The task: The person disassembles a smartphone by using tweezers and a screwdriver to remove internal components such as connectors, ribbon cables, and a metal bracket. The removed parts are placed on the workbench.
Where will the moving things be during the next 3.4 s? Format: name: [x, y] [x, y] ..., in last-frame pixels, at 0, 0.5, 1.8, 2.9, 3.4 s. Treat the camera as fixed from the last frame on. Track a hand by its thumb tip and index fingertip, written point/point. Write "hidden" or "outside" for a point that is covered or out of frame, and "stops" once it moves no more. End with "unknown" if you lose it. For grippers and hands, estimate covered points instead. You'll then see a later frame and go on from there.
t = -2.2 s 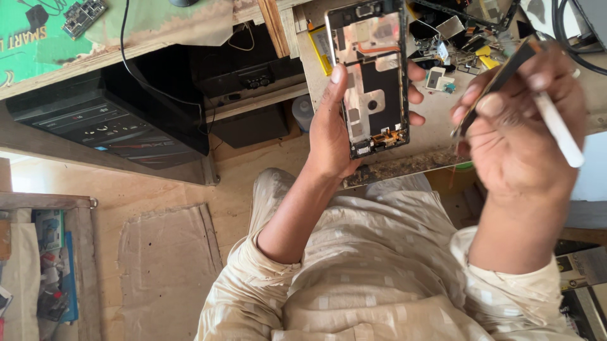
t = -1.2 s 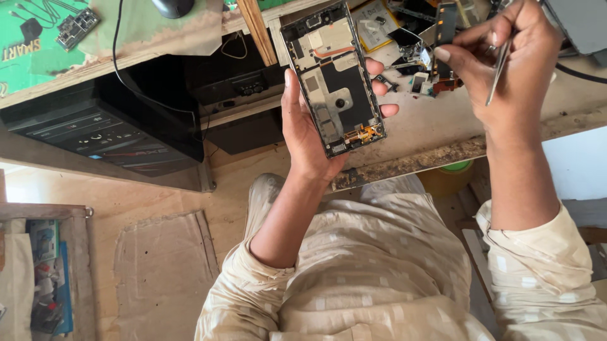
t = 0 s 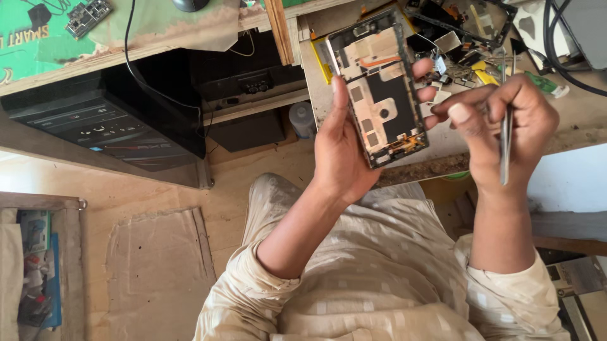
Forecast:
silver metal tweezers: [506, 121] [496, 128] [503, 126] [454, 158] [475, 181]
small black and silver speaker module: [382, 159] [379, 165] [383, 167] [374, 169] [370, 170]
left hand: [329, 80]/[395, 68] [333, 70]/[419, 74] [340, 77]/[403, 81] [337, 78]/[400, 81] [328, 76]/[397, 79]
right hand: [462, 105]/[493, 117] [443, 132]/[475, 136] [453, 117]/[477, 121] [397, 146]/[423, 148] [415, 170]/[435, 166]

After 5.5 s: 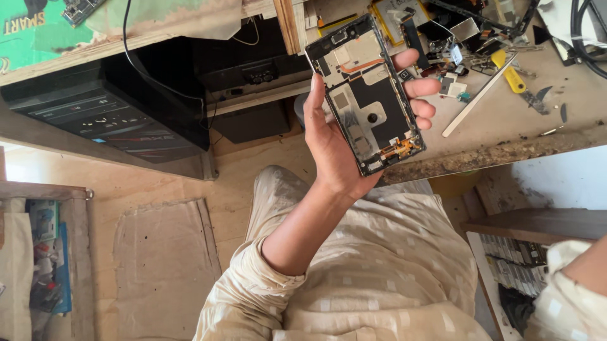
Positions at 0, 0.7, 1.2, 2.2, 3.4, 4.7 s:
opened smartphone chassis: [366, 95] [378, 89] [380, 89] [385, 88] [387, 89] [378, 89]
green and yellow screwdriver: hidden [441, 195] [434, 195] [434, 197] [435, 197] [425, 174]
left hand: [310, 74]/[410, 65] [336, 74]/[406, 62] [341, 75]/[410, 63] [349, 80]/[412, 61] [351, 83]/[414, 62] [345, 64]/[409, 53]

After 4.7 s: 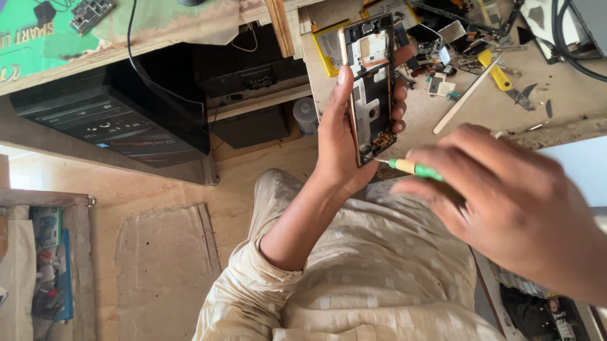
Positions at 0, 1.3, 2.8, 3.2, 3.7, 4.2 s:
opened smartphone chassis: [371, 89] [366, 90] [370, 90] [382, 96] [382, 99] [377, 97]
green and yellow screwdriver: [417, 170] hidden [426, 141] [498, 126] [533, 120] [508, 95]
small black and silver speaker module: [367, 156] [365, 144] [365, 147] [368, 158] [374, 158] [366, 161]
left hand: [339, 66]/[400, 55] [330, 64]/[389, 59] [333, 56]/[412, 53] [336, 57]/[430, 81] [345, 62]/[412, 71] [331, 58]/[425, 75]
right hand: [415, 188]/[428, 163] [391, 148]/[385, 114] [425, 159]/[419, 132] [490, 133]/[504, 112] [528, 122]/[544, 114] [520, 107]/[524, 94]

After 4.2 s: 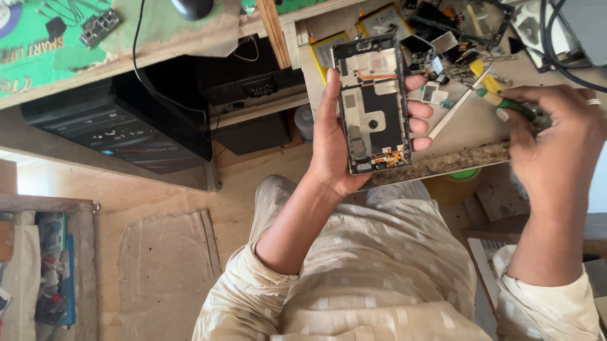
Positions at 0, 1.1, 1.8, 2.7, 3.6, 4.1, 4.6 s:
opened smartphone chassis: [373, 105] [390, 102] [395, 101] [375, 99] [395, 106] [393, 107] [371, 103]
green and yellow screwdriver: [501, 102] [492, 135] stops
small black and silver speaker module: [362, 167] [370, 171] [374, 174] [371, 170] [376, 178] [379, 177] [414, 160]
left hand: [327, 68]/[418, 84] [356, 75]/[429, 91] [361, 77]/[431, 93] [343, 88]/[410, 83] [359, 81]/[429, 97] [361, 83]/[429, 96] [331, 75]/[413, 82]
right hand: [514, 114]/[517, 102] [377, 173]/[383, 157] [380, 172]/[384, 158] [373, 176]/[385, 163] [394, 172]/[391, 164] [396, 173]/[399, 166] [424, 154]/[429, 148]

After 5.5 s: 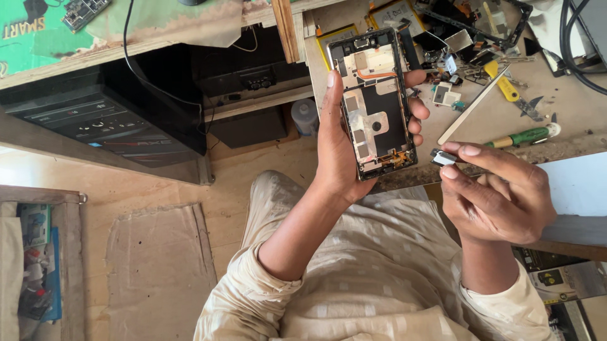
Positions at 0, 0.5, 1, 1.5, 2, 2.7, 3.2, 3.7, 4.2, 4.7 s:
opened smartphone chassis: [372, 103] [357, 101] [355, 101] [372, 104] [381, 103] [394, 105] [386, 106] stops
small black and silver speaker module: [443, 158] [495, 115] hidden hidden hidden hidden hidden hidden hidden hidden
left hand: [326, 72]/[420, 81] [306, 78]/[401, 74] [296, 80]/[393, 72] [319, 75]/[421, 82] [336, 75]/[426, 88] [355, 72]/[430, 89] [344, 76]/[419, 77] [341, 72]/[430, 85] [345, 73]/[433, 90] [345, 72]/[432, 90]
right hand: [447, 162]/[449, 168] [495, 124]/[506, 122] [451, 79]/[454, 72] [454, 63]/[462, 59] [382, 179]/[380, 166] [386, 173]/[386, 158] [421, 158]/[427, 154] [423, 173]/[412, 157] [420, 168]/[418, 148] [414, 163]/[417, 153]

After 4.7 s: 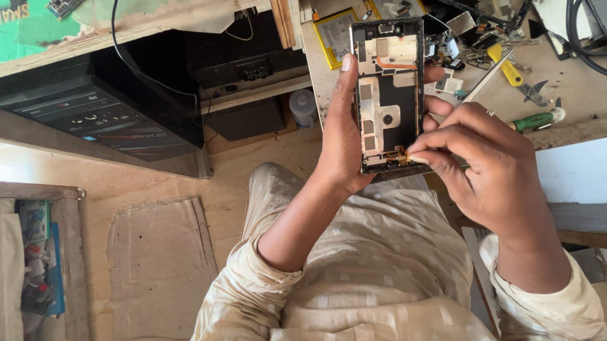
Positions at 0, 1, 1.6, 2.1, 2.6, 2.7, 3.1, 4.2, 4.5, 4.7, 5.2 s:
silver metal tweezers: [477, 88] [477, 88] [522, 74] [509, 188] [505, 188] [504, 188] [496, 182] [498, 184] [482, 195] [489, 191] [485, 150]
left hand: [343, 58]/[433, 76] [331, 57]/[429, 72] [333, 58]/[435, 77] [335, 56]/[438, 80] [339, 56]/[437, 82] [340, 56]/[436, 82] [341, 53]/[437, 76] [334, 57]/[430, 73] [330, 58]/[425, 71] [333, 56]/[426, 71] [338, 57]/[430, 72]
right hand: [414, 152]/[418, 141] [519, 118]/[509, 114] [510, 85]/[506, 78] [488, 188]/[510, 175] [468, 182]/[500, 172] [468, 181]/[500, 170] [468, 177]/[492, 169] [475, 178]/[502, 169] [460, 183]/[490, 176] [465, 182]/[495, 173] [477, 148]/[498, 142]

